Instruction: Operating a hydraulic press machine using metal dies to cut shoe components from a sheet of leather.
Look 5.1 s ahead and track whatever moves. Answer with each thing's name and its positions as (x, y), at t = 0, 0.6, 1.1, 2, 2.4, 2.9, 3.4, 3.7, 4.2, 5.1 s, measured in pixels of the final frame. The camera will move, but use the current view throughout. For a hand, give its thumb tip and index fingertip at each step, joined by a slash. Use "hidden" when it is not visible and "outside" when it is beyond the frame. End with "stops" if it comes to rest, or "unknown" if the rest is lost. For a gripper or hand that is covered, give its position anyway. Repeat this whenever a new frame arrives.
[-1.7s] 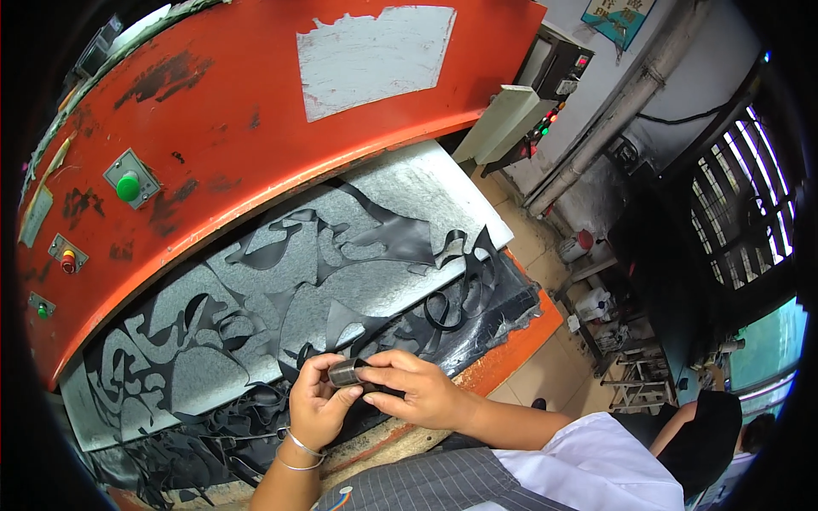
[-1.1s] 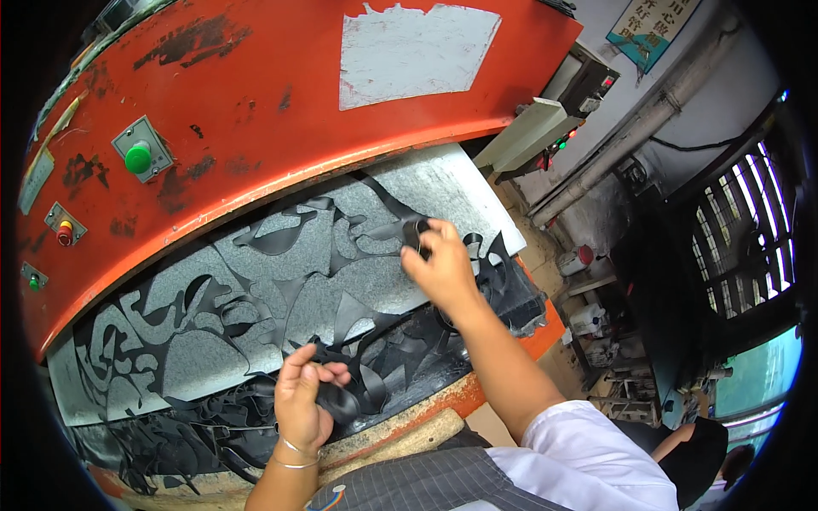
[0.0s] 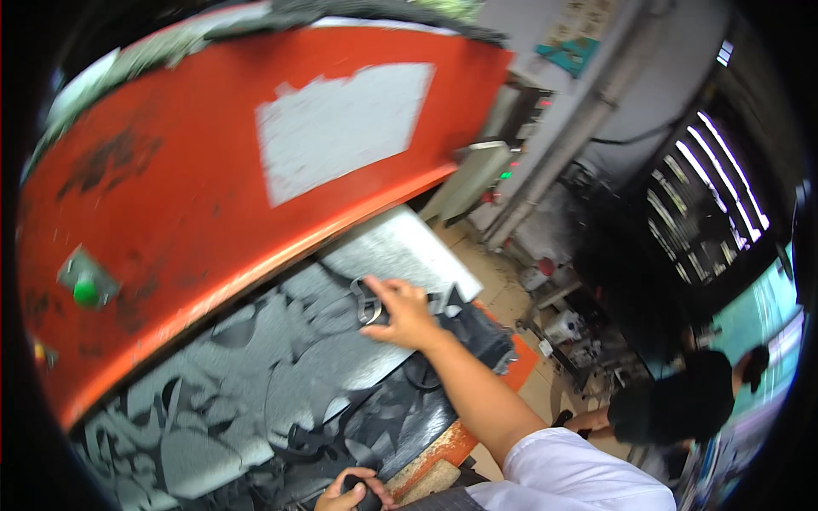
stack of small black leather pieces: (360, 492) hidden hidden hidden hidden (391, 499) hidden hidden hidden (351, 360)
sliding press table with white cutting board: (281, 390) (281, 390) hidden hidden hidden (269, 424) (275, 412) stops
left hand: (357, 486)/(367, 474) (390, 435)/(382, 432) (502, 388)/(491, 387) (516, 386)/(502, 390) (522, 399)/(508, 405) (413, 489)/(402, 495) unknown
right hand: (361, 335)/(364, 280) (487, 389)/(496, 360) (516, 422)/(520, 408) (479, 429)/(474, 418) (472, 453)/(467, 444) (516, 451)/(513, 443) outside/(203, 496) (116, 462)/(116, 434) outside/(329, 495) (350, 322)/(364, 293)

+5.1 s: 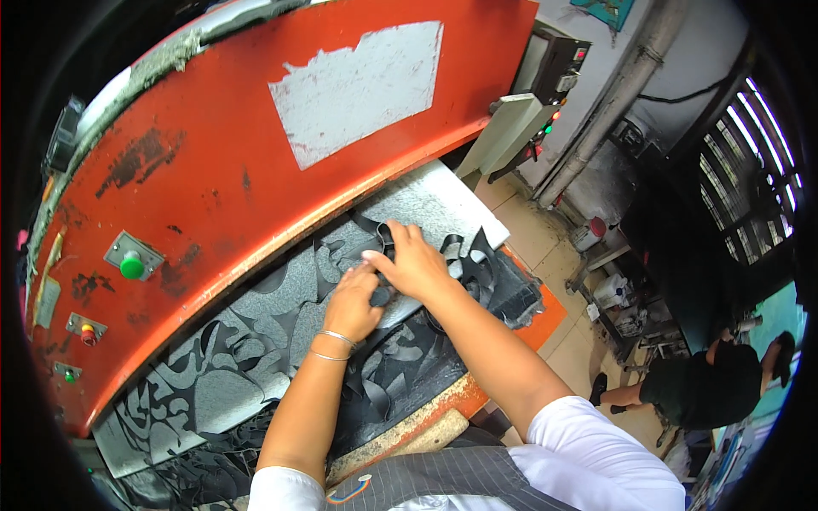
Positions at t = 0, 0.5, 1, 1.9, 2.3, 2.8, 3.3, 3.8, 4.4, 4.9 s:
small curved metal cutting die: (386, 239) (428, 231) (422, 250) (409, 262) (409, 262) (409, 262) (410, 257) (380, 259) (278, 289) (282, 287)
black leather sheet with cutouts: (275, 326) (275, 326) (275, 326) (275, 326) (275, 326) (275, 326) (275, 326) (274, 329) (277, 349) (277, 349)
stack of small black leather pieces: (381, 295) (397, 303) (401, 304) (96, 439) outside outside hidden hidden (276, 324) (278, 322)
sliding press table with white cutting board: (294, 345) (294, 345) (294, 345) (294, 345) (294, 345) (308, 376) (302, 374) stops
left hand: (378, 302)/(377, 285) (383, 310)/(387, 292) (388, 311)/(389, 293) (83, 420)/(89, 421) (268, 507)/(263, 503) outside/(318, 510) (425, 325)/(429, 303) (331, 317)/(328, 305) (279, 323)/(268, 319) (280, 320)/(271, 316)
right hand: (380, 257)/(397, 231) (425, 229)/(422, 208) (422, 282)/(426, 228) (170, 360)/(170, 318) (371, 475)/(354, 445) (433, 464)/(414, 452) (438, 259)/(422, 253) (390, 279)/(379, 249) (300, 298)/(281, 271) (303, 294)/(284, 266)

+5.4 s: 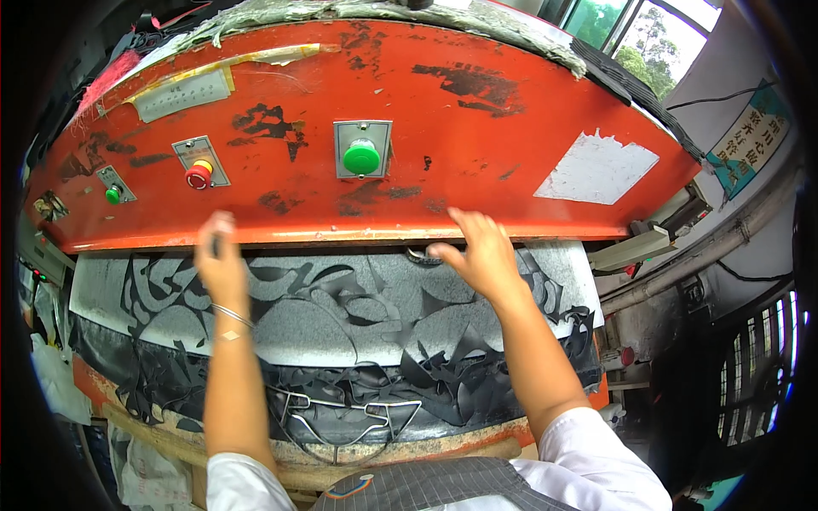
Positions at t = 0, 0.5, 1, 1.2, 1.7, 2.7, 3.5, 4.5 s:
small curved metal cutting die: (423, 255) (423, 255) (423, 255) (423, 255) (426, 323) hidden (420, 370) hidden
black leather sheet with cutouts: (351, 300) (351, 300) (351, 300) (351, 300) (351, 300) (351, 300) (351, 300) (304, 305)
stack of small black leather pieces: (217, 243) (184, 360) (358, 487) (353, 490) (349, 487) outside hidden hidden
sliding press table with white cutting board: (339, 339) (339, 339) (321, 343) (321, 351) (256, 379) stops
left hand: (224, 227)/(220, 220) (199, 356)/(200, 359) (360, 479)/(356, 477) (355, 477)/(349, 481) (352, 476)/(344, 481) outside (136, 493)/(133, 484) (124, 246)/(119, 253)
right hand: (429, 254)/(451, 209) (420, 360)/(439, 340) (471, 477)/(474, 457) (469, 459)/(470, 439) (430, 337)/(434, 307) (417, 466)/(406, 442) (425, 383)/(427, 356) (495, 259)/(497, 246)

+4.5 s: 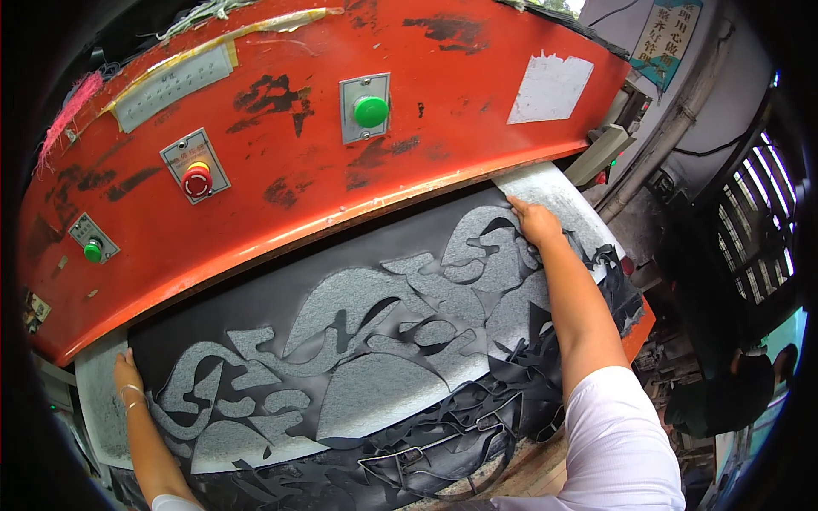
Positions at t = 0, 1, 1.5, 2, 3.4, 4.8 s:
large crescent-shaped metal cutting die: (441, 457) (441, 457) hidden hidden outside (178, 376)
black leather sheet with cutouts: (358, 326) (381, 296) (266, 331) stops
left hand: (128, 348)/(126, 357) (156, 386)/(141, 387) (448, 288)/(443, 257) (492, 271)/(492, 257) (163, 442)/(164, 426) (153, 393)/(130, 362)
right hand: (515, 210)/(510, 199) (545, 264)/(547, 241) (524, 304)/(527, 292) (515, 354)/(519, 340) outside (192, 427)/(165, 381)

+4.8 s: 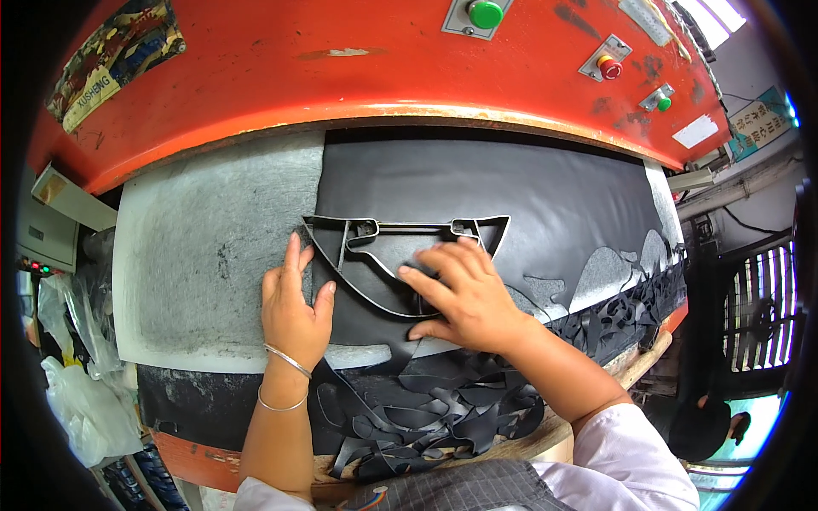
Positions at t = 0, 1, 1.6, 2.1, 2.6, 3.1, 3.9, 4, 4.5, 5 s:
large crescent-shaped metal cutting die: (404, 262) (403, 264) (408, 259) (414, 260) (459, 217) (461, 226) (411, 238) (405, 235) (392, 222) (393, 224)
left hand: (323, 288)/(292, 236) (305, 263)/(286, 208) (316, 273)/(295, 215) (318, 271)/(303, 219) (328, 271)/(326, 236) (372, 301)/(370, 295) (326, 245)/(318, 219) (319, 246)/(309, 219) (314, 237)/(306, 215) (315, 241)/(302, 210)
right hand: (421, 334)/(411, 269) (457, 307)/(478, 276) (470, 295)/(483, 255) (468, 297)/(485, 267) (496, 276)/(521, 256) (498, 280)/(521, 260) (467, 278)/(481, 250) (461, 278)/(475, 247) (455, 269)/(471, 237) (454, 271)/(471, 240)

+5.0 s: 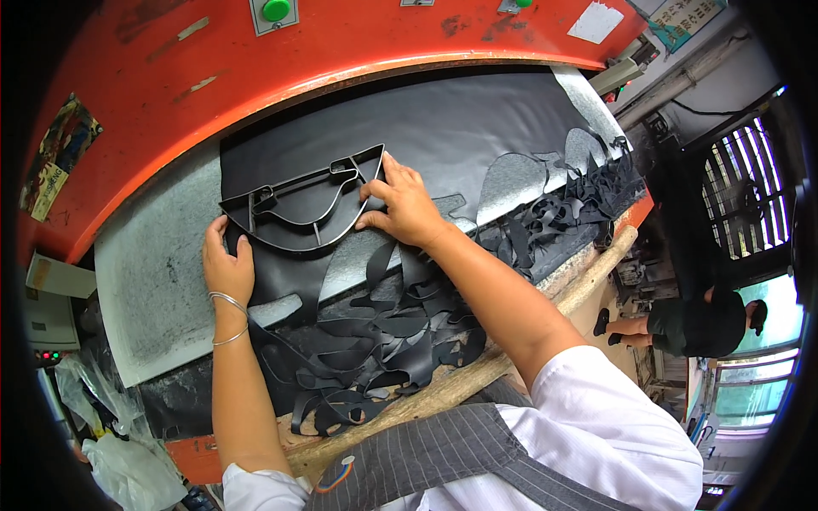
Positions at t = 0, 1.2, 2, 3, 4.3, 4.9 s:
large crescent-shaped metal cutting die: (307, 204) (314, 208) (297, 232) (318, 231) (306, 235) hidden
left hand: (240, 237)/(224, 216) (260, 291)/(229, 257) (252, 299)/(230, 274) (258, 310)/(246, 301) (248, 319)/(233, 311) (513, 192)/(478, 203)
right hand: (359, 226)/(365, 195) (336, 166)/(350, 159) (322, 181)/(333, 173) (397, 223)/(391, 186) (382, 231)/(374, 194) (653, 80)/(650, 79)

